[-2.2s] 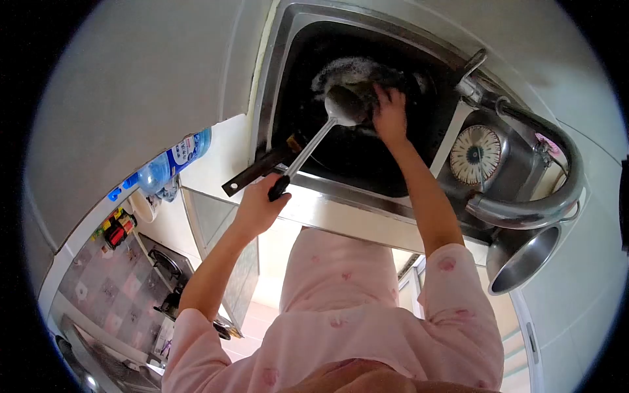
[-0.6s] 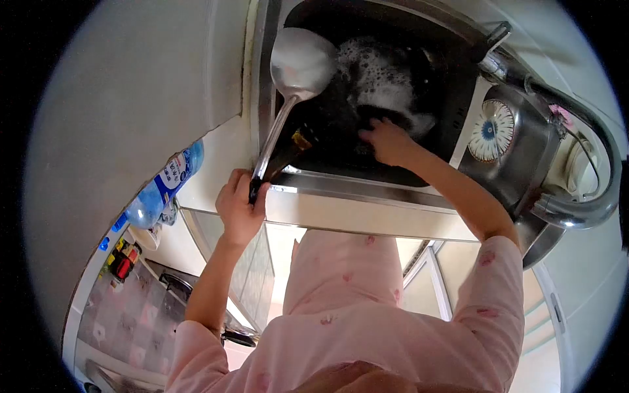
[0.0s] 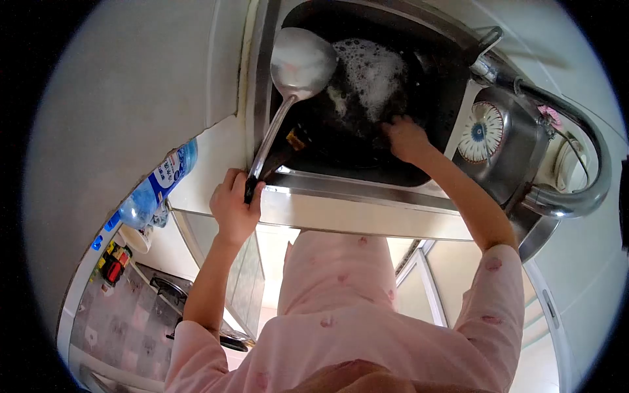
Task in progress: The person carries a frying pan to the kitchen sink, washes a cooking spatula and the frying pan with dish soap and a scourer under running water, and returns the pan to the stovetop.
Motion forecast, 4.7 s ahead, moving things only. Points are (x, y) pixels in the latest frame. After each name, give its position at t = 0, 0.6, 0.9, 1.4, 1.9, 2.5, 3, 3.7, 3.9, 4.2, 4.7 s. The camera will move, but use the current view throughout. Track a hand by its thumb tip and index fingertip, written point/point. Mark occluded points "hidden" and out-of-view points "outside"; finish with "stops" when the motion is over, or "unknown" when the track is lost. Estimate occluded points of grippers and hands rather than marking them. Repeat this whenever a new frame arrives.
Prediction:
dark scourer: (385, 135) (325, 137) (361, 34) (361, 44) hidden hidden hidden (331, 108) (367, 73) (329, 134) (354, 103)
right hand: (382, 148)/(372, 135) (330, 143)/(318, 128) (373, 60)/(360, 51) (373, 58)/(364, 52) (298, 93)/(299, 82) (301, 76)/(300, 61) (299, 77)/(303, 67) (341, 105)/(345, 99) (357, 85)/(361, 72) (330, 134)/(326, 118) (328, 39)/(345, 33)

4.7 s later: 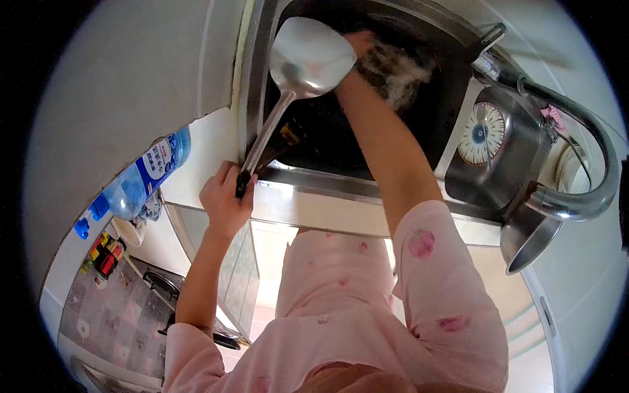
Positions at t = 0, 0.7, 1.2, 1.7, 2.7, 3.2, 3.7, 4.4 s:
metal spatula with black handle: (283, 103) (287, 106) (288, 104) (287, 99) (274, 93) (277, 94) (282, 96) (288, 100)
dark scourer: (352, 99) (384, 65) (399, 97) (353, 127) (356, 109) (307, 101) (306, 104) hidden
right hand: (328, 34)/(346, 29) (380, 72)/(368, 56) (399, 106)/(398, 90) (354, 129)/(348, 118) (356, 111)/(352, 103) (298, 98)/(296, 79) (305, 101)/(298, 83) (357, 78)/(354, 68)

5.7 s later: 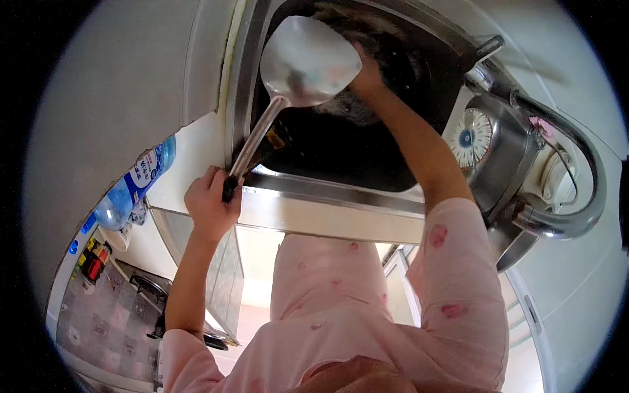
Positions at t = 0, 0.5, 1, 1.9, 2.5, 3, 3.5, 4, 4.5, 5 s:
metal spatula with black handle: (276, 106) (277, 103) (277, 101) (273, 96) (276, 97) (279, 99) (269, 98) (256, 88) (266, 89) (272, 92)
dark scourer: hidden (385, 66) (309, 106) (327, 118) hidden hidden (324, 117) (335, 141) (321, 119) (308, 98)
right hand: (345, 69)/(338, 50) (382, 74)/(378, 62) (310, 107)/(310, 95) (328, 124)/(324, 113) (310, 52)/(323, 43) (322, 88)/(320, 77) (322, 117)/(319, 112) (329, 143)/(321, 133) (307, 56)/(318, 44) (320, 100)/(315, 86)

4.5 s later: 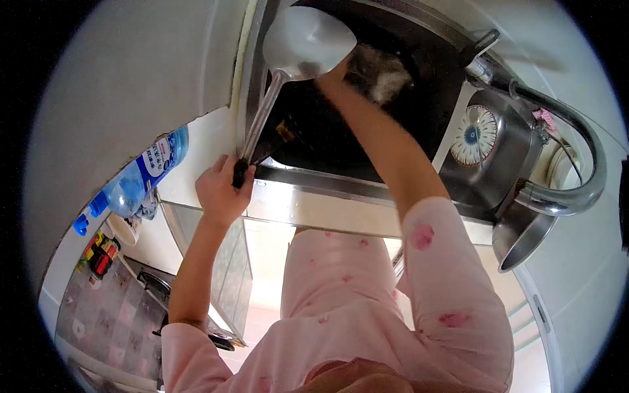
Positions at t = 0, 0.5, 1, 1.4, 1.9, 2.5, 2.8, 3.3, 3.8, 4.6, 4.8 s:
metal spatula with black handle: (276, 85) (282, 88) (281, 90) (276, 87) (281, 86) (285, 90) (282, 90) (275, 87) (281, 94) (580, 225) (448, 152)
black frying pan: (350, 92) (351, 94) (354, 94) (351, 97) (350, 95) (352, 96) (353, 95) (356, 92) (359, 101) (481, 218) (442, 164)
dark scourer: (330, 115) (317, 96) (340, 125) (355, 59) (389, 78) (320, 124) (340, 121) (367, 106) (345, 115) (406, 157) (405, 135)
left hand: (251, 167)/(238, 164) (251, 169)/(238, 166) (250, 165)/(239, 164) (253, 168)/(237, 167) (252, 167)/(236, 167) (250, 169)/(238, 167) (251, 166)/(239, 164) (250, 168)/(237, 165) (257, 173)/(240, 163) (581, 353)/(597, 303) (319, 302)/(323, 225)
right hand: (315, 55)/(325, 44) (328, 97)/(323, 85) (340, 129)/(334, 119) (355, 72)/(349, 60) (389, 87)/(383, 71) (319, 120)/(325, 112) (338, 122)/(337, 116) (367, 111)/(359, 101) (345, 131)/(343, 126) (422, 150)/(425, 137) (415, 137)/(418, 124)

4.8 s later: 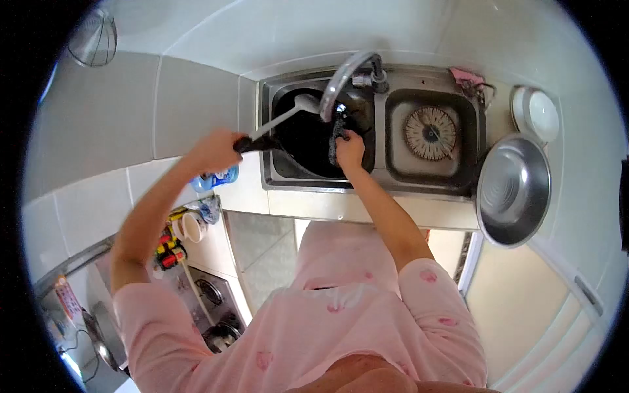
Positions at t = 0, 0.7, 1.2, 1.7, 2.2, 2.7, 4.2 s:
metal spatula with black handle: (278, 121) (289, 145) (329, 133) (329, 144) (336, 152) (341, 162) (333, 160)
dark scourer: (336, 140) (301, 114) (301, 114) (301, 114) (301, 114) (301, 114) hidden
chrome faucet lever: (377, 65) (364, 62) (356, 64) (347, 67) stops
left hand: (238, 159)/(245, 146) (275, 179)/(274, 168) (334, 137)/(339, 137) (325, 140)/(332, 141) (331, 146)/(334, 157) (332, 157)/(335, 163) (324, 145)/(326, 156)
right hand: (338, 138)/(346, 132) (351, 67)/(361, 70) (350, 70)/(358, 70) (323, 135)/(322, 138) (326, 127)/(324, 132) (334, 125)/(336, 123) (330, 105)/(318, 120)

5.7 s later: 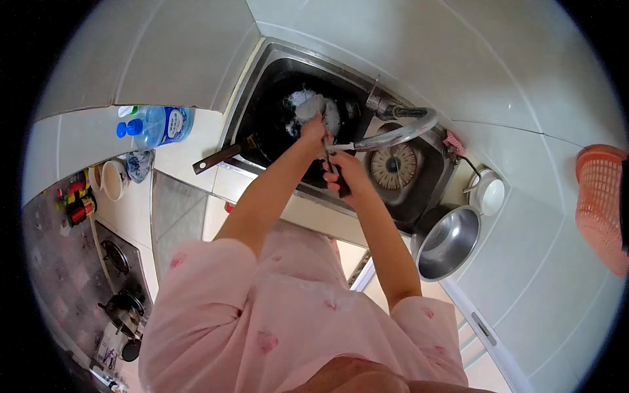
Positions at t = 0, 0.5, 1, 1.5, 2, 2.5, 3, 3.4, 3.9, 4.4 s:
metal spatula with black handle: (325, 147) (331, 138) (336, 153) (322, 141) (330, 156) (327, 140) (328, 148) (327, 149) (328, 147) (316, 169)
chrome faucet lever: (375, 84) (375, 84) (375, 84) (375, 84) (375, 84) (375, 84) (375, 84) (375, 84) (380, 89) (414, 118)
left hand: (323, 116)/(331, 129) (341, 141)/(342, 151) (331, 124)/(321, 122) (309, 114)/(321, 116) (312, 117)/(319, 127) (318, 111)/(325, 118) (331, 128)/(336, 132) (330, 134)/(333, 135) (330, 132)/(331, 133) (308, 152)/(316, 144)
right hand: (331, 158)/(328, 156) (338, 166)/(349, 144) (348, 196)/(352, 165) (313, 123)/(310, 126) (336, 168)/(334, 166) (321, 119)/(318, 120) (330, 165)/(329, 152) (352, 129)/(346, 127) (358, 110)/(378, 89) (327, 184)/(332, 172)

